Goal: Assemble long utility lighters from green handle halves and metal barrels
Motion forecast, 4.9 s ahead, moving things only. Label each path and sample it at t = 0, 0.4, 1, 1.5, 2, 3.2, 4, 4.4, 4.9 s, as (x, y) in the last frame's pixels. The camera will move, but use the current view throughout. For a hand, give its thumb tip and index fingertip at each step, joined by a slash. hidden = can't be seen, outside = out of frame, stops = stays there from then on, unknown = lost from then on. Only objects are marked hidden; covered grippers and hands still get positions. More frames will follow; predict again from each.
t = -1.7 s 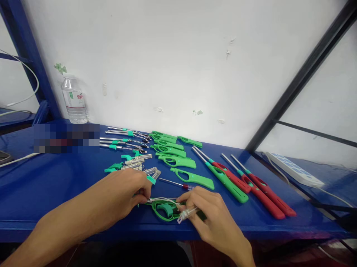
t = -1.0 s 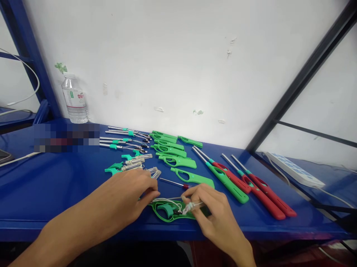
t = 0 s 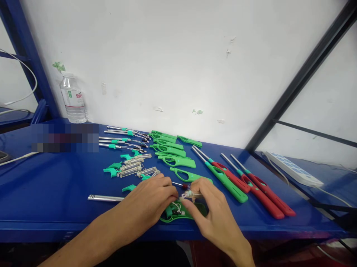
right hand: (186, 197)/(191, 204) (192, 188)/(197, 207) (191, 188)/(198, 209) (191, 188)/(199, 210) (190, 189)/(200, 210) (189, 191)/(198, 211) stops

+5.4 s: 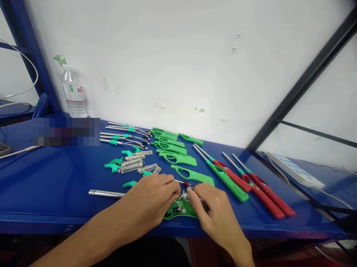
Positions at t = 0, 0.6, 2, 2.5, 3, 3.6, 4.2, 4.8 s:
left hand: (175, 194)/(175, 202) (175, 193)/(175, 203) (175, 185)/(175, 195) (175, 188)/(176, 198) (176, 188)/(176, 200) (176, 188)/(177, 200) (176, 191)/(176, 203) (175, 194)/(175, 204)
right hand: (189, 190)/(197, 210) (188, 190)/(198, 211) (188, 190)/(191, 205) (188, 190)/(193, 208) (187, 190)/(193, 208) (188, 191)/(193, 209) (188, 191)/(195, 210) (188, 190)/(196, 210)

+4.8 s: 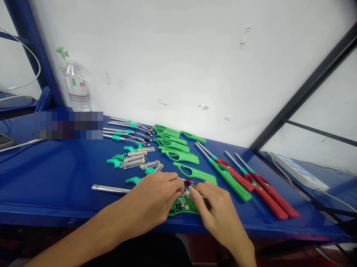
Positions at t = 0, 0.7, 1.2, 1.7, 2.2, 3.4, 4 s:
green lighter handle half with metal barrel: (173, 207) (174, 207) (174, 208) (173, 207) (170, 203) (170, 201) (170, 201)
left hand: (177, 191)/(178, 201) (176, 193)/(177, 203) (176, 193)/(179, 202) (175, 193)/(178, 201) (148, 186)/(156, 188) (153, 201)/(164, 200) (153, 199)/(164, 198)
right hand: (191, 188)/(199, 207) (192, 188)/(199, 207) (192, 188)/(199, 207) (192, 188)/(197, 206) (192, 188)/(194, 203) (191, 184)/(190, 192) (189, 188)/(188, 198)

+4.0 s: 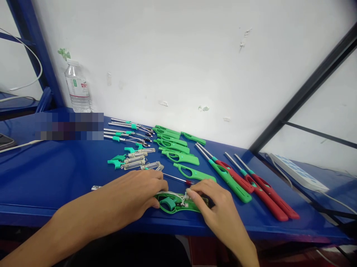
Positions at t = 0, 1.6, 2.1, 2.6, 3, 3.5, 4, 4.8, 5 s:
right hand: (190, 189)/(188, 199) (190, 195)/(186, 196) (191, 194)/(186, 198) (190, 194)/(186, 200) (191, 194)/(186, 195) (185, 202)/(188, 205) stops

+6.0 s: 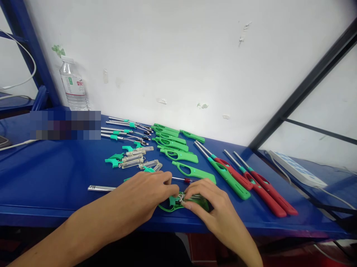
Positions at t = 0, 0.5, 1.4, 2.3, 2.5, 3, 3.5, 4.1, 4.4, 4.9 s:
left hand: (152, 193)/(171, 202) (151, 191)/(166, 203) (157, 193)/(171, 205) (152, 194)/(172, 203) (154, 193)/(171, 205) (154, 193)/(168, 203) (156, 191)/(169, 201) (160, 193)/(169, 203) (165, 197)/(169, 205) (158, 195)/(171, 205)

